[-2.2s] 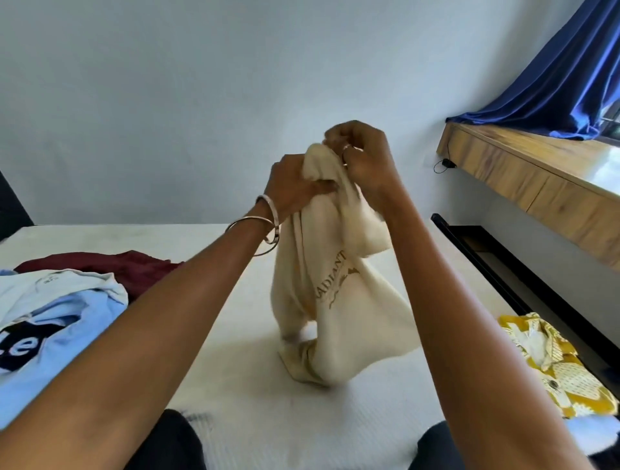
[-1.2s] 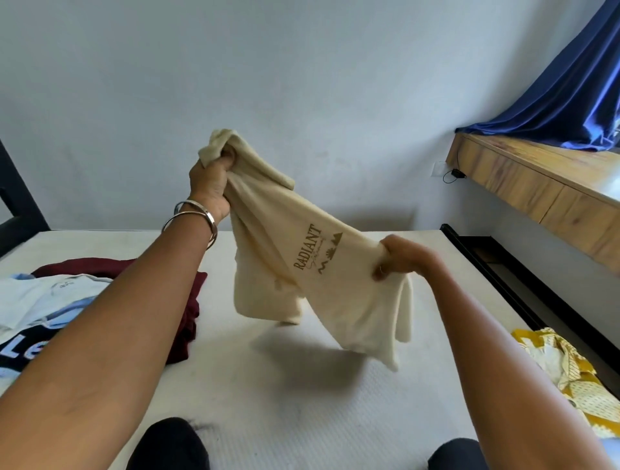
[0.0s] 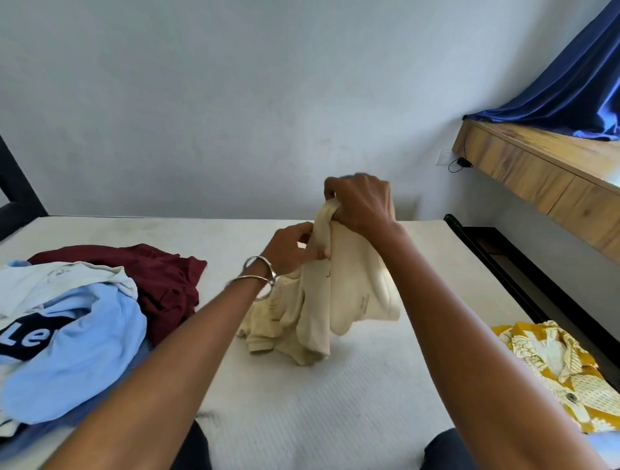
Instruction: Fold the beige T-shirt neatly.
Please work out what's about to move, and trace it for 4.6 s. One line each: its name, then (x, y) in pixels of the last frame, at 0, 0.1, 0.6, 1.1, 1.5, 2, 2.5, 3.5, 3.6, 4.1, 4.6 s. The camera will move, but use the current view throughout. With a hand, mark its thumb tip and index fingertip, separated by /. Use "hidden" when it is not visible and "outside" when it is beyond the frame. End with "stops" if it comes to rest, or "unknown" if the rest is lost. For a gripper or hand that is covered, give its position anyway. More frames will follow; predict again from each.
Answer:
beige printed T-shirt: (325, 291) (329, 280) (331, 280) (291, 300) (296, 327) (308, 221) (305, 342) (311, 352) (310, 349) (314, 360) (321, 345)
left hand: (325, 251)/(319, 241) (319, 248)/(316, 239) (278, 244)/(278, 239) (233, 314)/(237, 305) (224, 257)/(224, 257) (210, 224)/(222, 213) (223, 419)/(242, 404) (317, 417)/(324, 396) (313, 431)/(326, 393) (313, 339)/(310, 335) (307, 284)/(307, 278)
right hand: (342, 201)/(335, 197) (348, 197)/(341, 192) (388, 194)/(388, 187) (382, 326)/(374, 317) (388, 286)/(382, 284) (412, 262)/(400, 245) (413, 417)/(400, 410) (434, 400)/(441, 406) (455, 424)/(455, 420) (405, 330)/(407, 327) (402, 281)/(404, 286)

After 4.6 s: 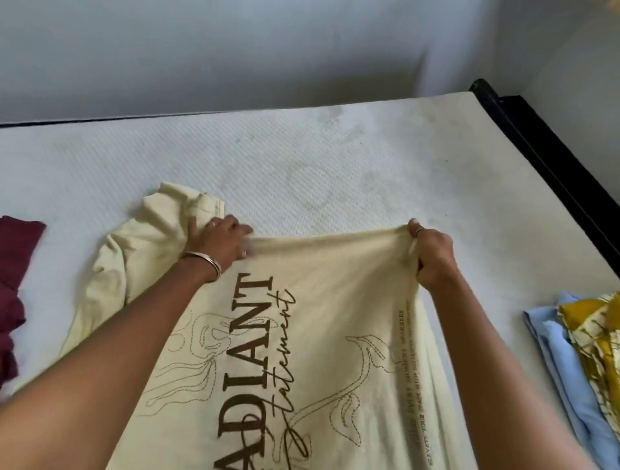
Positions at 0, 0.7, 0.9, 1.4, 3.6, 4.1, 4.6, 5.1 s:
beige printed T-shirt: (271, 354) (257, 364) (254, 382) (246, 411) (257, 387) (258, 369) (232, 379) (244, 379)
left hand: (241, 244)/(243, 230) (245, 278)/(233, 273) (224, 381)/(218, 353) outside (61, 468)/(33, 455) (49, 414)/(33, 411) (52, 427)/(55, 410) (18, 466)/(33, 462)
right hand: (408, 223)/(411, 233) (330, 293)/(345, 266) (339, 378)/(361, 345) outside (335, 433)/(346, 400) (180, 365)/(207, 320) (238, 382)/(209, 399) (201, 416)/(240, 404)

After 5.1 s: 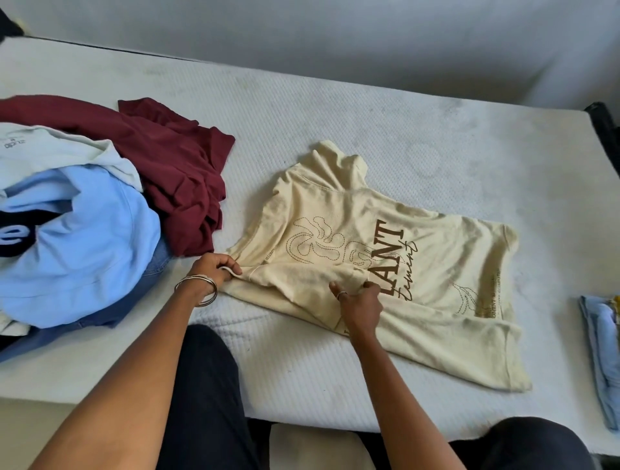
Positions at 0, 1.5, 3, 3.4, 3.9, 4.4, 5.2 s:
beige printed T-shirt: (368, 271) (360, 268) (385, 291) (375, 295) (378, 298) (383, 301) (384, 289)
left hand: (223, 279)/(238, 277) (319, 304)/(352, 288) (320, 253)/(348, 234) (316, 296)/(309, 278) (276, 270)/(261, 277) (258, 240)/(262, 250) (268, 201)/(276, 188)
right hand: (336, 286)/(357, 289) (487, 331)/(514, 323) (521, 349)/(514, 336) (475, 352)/(468, 320) (304, 305)/(303, 267) (312, 272)/(301, 271) (348, 260)/(351, 259)

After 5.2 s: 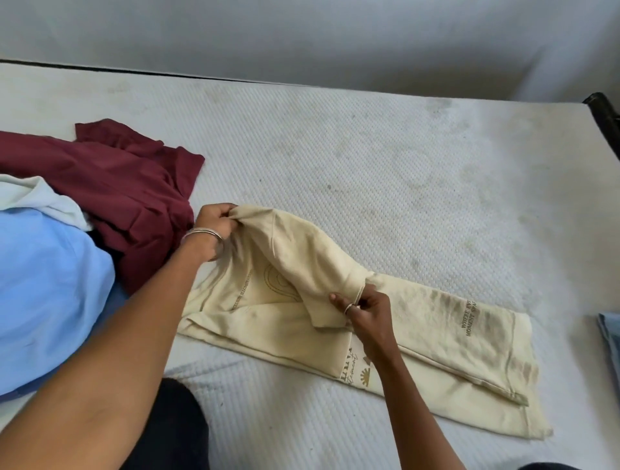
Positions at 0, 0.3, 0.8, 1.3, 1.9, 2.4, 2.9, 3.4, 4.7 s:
beige printed T-shirt: (373, 325) (373, 326) (372, 330) (371, 327) (360, 328) (367, 332) (359, 332) (351, 329) (343, 318)
left hand: (239, 228)/(247, 213) (208, 217)/(219, 218) (236, 242)/(250, 228) (242, 241)/(241, 234) (223, 214)/(215, 207) (255, 257)/(232, 236) (229, 274)/(207, 279) (216, 271)/(202, 259) (391, 371)/(404, 332)
right hand: (329, 295)/(334, 291) (313, 332)/(323, 328) (334, 283)/(330, 279) (335, 313)/(342, 297) (278, 318)/(288, 272) (302, 304)/(336, 274) (277, 297)/(280, 285) (269, 288)/(274, 273) (507, 349)/(534, 350)

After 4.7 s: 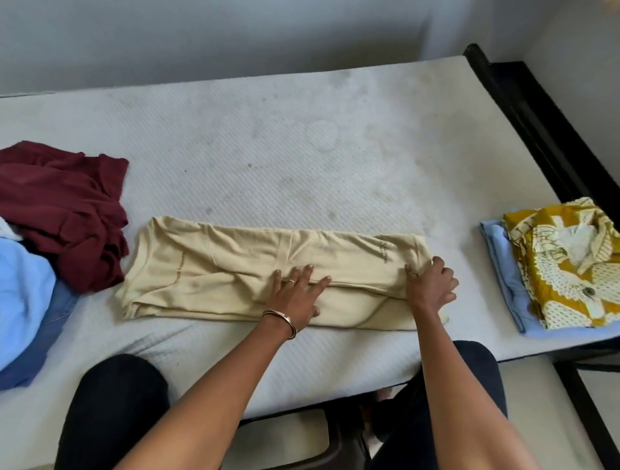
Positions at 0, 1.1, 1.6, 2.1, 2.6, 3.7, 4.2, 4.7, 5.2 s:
beige printed T-shirt: (276, 271) (284, 276) (283, 274) (260, 272) (242, 270) (241, 273) (242, 273) (242, 272) (201, 264)
left hand: (320, 303)/(327, 271) (345, 291)/(381, 265) (370, 286)/(382, 280) (364, 262)/(354, 251) (299, 276)/(286, 261) (283, 273)/(285, 258) (296, 269)/(283, 251) (318, 258)/(314, 247) (181, 231)/(182, 229)
right hand: (410, 265)/(432, 262) (433, 289)/(435, 283) (409, 279)/(425, 285) (415, 281)/(396, 270) (329, 272)/(349, 270) (333, 266)/(350, 254) (340, 263)/(347, 272) (325, 261)/(327, 251) (271, 248)/(261, 237)

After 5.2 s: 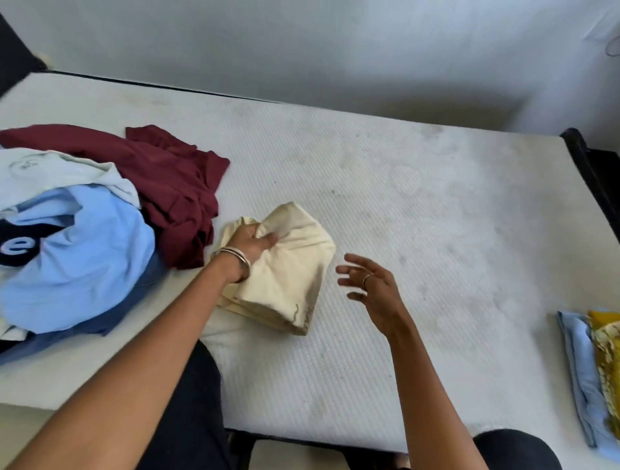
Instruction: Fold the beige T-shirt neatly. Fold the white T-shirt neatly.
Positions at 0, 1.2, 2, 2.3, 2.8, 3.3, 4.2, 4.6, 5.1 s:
beige printed T-shirt: (279, 271) (322, 237) (339, 328) (340, 327) (363, 333) (564, 269) (585, 263) (585, 263) hidden
left hand: (270, 237)/(272, 236) (260, 225)/(305, 237) (298, 290)/(289, 292) (307, 283)/(287, 290) (351, 315)/(341, 301) (541, 260)/(525, 234) (463, 272)/(472, 267) (303, 269)/(318, 267) (70, 263)/(25, 235)
right hand: (348, 276)/(340, 262) (325, 271)/(310, 245) (378, 316)/(388, 301) (378, 301)/(392, 315) (401, 325)/(401, 323) (609, 278)/(619, 266) (529, 282)/(520, 261) (382, 262)/(371, 234) (199, 258)/(193, 246)

